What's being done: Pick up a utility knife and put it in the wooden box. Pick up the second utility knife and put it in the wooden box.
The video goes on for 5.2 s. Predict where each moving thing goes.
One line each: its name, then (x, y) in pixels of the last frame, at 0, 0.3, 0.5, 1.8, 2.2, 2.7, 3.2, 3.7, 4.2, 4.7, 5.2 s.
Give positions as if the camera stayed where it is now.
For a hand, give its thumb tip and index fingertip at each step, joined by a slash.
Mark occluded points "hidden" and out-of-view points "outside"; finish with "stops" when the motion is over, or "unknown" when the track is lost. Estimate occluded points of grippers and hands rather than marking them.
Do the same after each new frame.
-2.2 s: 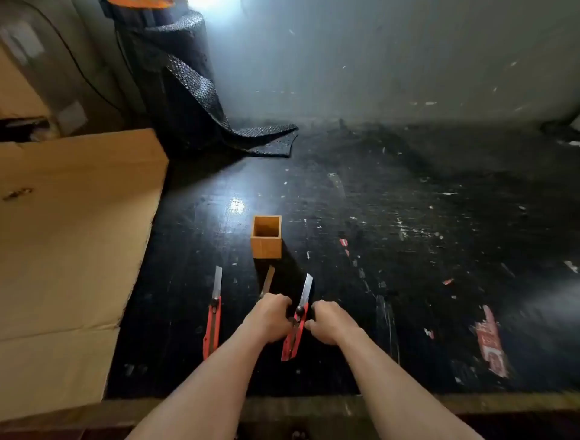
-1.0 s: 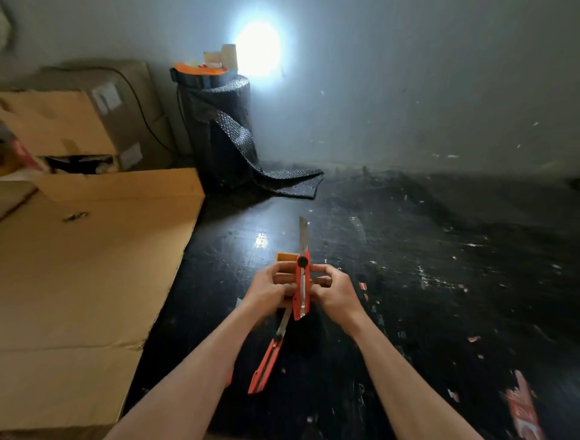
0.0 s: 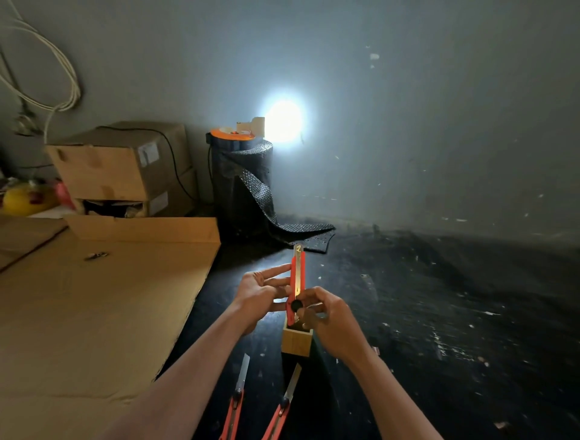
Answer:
red utility knife: (297, 285) (299, 281) (298, 280) (305, 274) (305, 270) (308, 287) (306, 316) stops
red utility knife: (282, 410) (282, 410) (282, 410) (282, 410) (282, 410) (282, 410) (282, 410) (282, 410) (282, 410) (284, 425) (299, 363)
left hand: (291, 291)/(295, 267) (292, 286)/(296, 264) (290, 284)/(295, 260) (296, 282)/(300, 258) (295, 279)/(302, 258) (298, 300)/(292, 277) (303, 333)/(291, 302) (300, 333)/(282, 300) (281, 379)/(279, 365) (279, 428)/(285, 408) (294, 374)/(298, 350)
right hand: (300, 310)/(297, 299) (298, 308)/(295, 294) (298, 309)/(299, 283) (298, 297)/(306, 287) (298, 296)/(303, 285) (309, 283)/(308, 279) (311, 303)/(307, 301) (312, 305)/(318, 295) (302, 381)/(306, 370) (282, 426)/(285, 415) (305, 372)/(304, 355)

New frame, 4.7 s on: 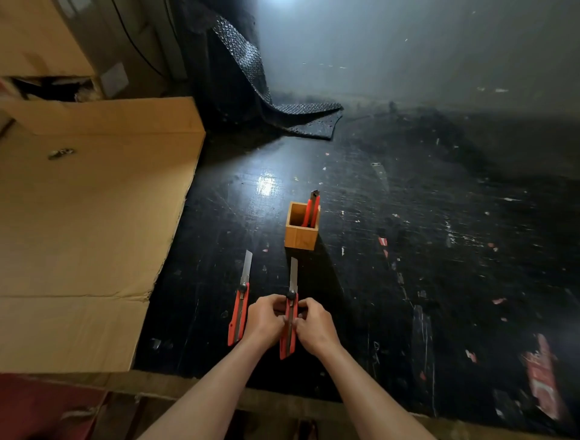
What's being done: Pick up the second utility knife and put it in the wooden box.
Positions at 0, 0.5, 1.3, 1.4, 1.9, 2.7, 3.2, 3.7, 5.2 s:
red utility knife: (291, 314) (305, 265) (322, 185) (320, 190) (325, 193) (319, 167) (309, 166) (311, 166) (302, 205)
left hand: (287, 316)/(291, 299) (300, 275)/(304, 252) (299, 201)/(317, 164) (300, 198)/(318, 159) (314, 193)/(327, 159) (311, 172)/(313, 137) (299, 166)/(298, 133) (300, 169)/(301, 135) (300, 227)/(293, 201)
right hand: (289, 315)/(291, 306) (312, 273)/(311, 257) (330, 161)/(323, 147) (325, 173)/(317, 162) (331, 193)/(323, 182) (309, 205)/(319, 188) (306, 208)/(302, 186) (305, 205)/(310, 192) (304, 197)/(302, 196)

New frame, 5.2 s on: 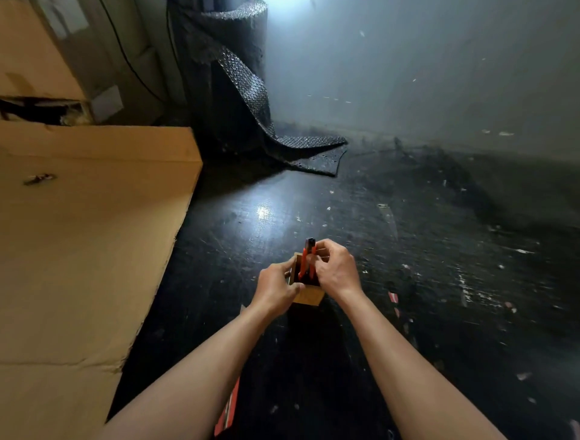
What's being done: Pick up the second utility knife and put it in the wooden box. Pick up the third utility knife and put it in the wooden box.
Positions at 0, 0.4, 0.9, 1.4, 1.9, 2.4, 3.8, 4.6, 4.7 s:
red utility knife: (229, 406) (229, 406) (229, 406) (221, 389) (242, 357) (322, 300) (366, 272) (366, 249) (368, 248)
left hand: (305, 287)/(298, 255) (304, 286)/(293, 255) (250, 325)/(245, 298) (227, 394)/(230, 377) (243, 349)/(253, 333) (299, 290)/(311, 253) (334, 257)/(347, 222) (335, 237)/(341, 201) (335, 236)/(343, 199)
right hand: (311, 254)/(309, 252) (313, 250)/(310, 244) (261, 311)/(262, 302) (221, 396)/(222, 382) (251, 361)/(251, 339) (329, 264)/(331, 228) (346, 278)/(337, 266) (344, 274)/(336, 249) (345, 271)/(341, 254)

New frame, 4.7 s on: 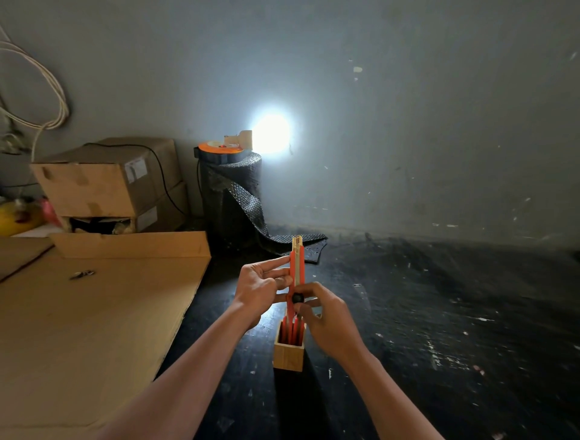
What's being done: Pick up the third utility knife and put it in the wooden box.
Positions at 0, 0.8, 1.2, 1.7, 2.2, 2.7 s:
red utility knife: (296, 277) (300, 279) (300, 279) (298, 288) (296, 312) (292, 327)
left hand: (290, 282)/(293, 260) (294, 285)/(295, 262) (294, 285)/(294, 263) (291, 296)/(293, 279) (290, 338)/(275, 316) (283, 342)/(278, 323)
right hand: (297, 305)/(293, 292) (300, 307)/(297, 289) (298, 307)/(298, 296) (297, 288)/(303, 273) (298, 311)/(297, 309) (298, 324)/(297, 320)

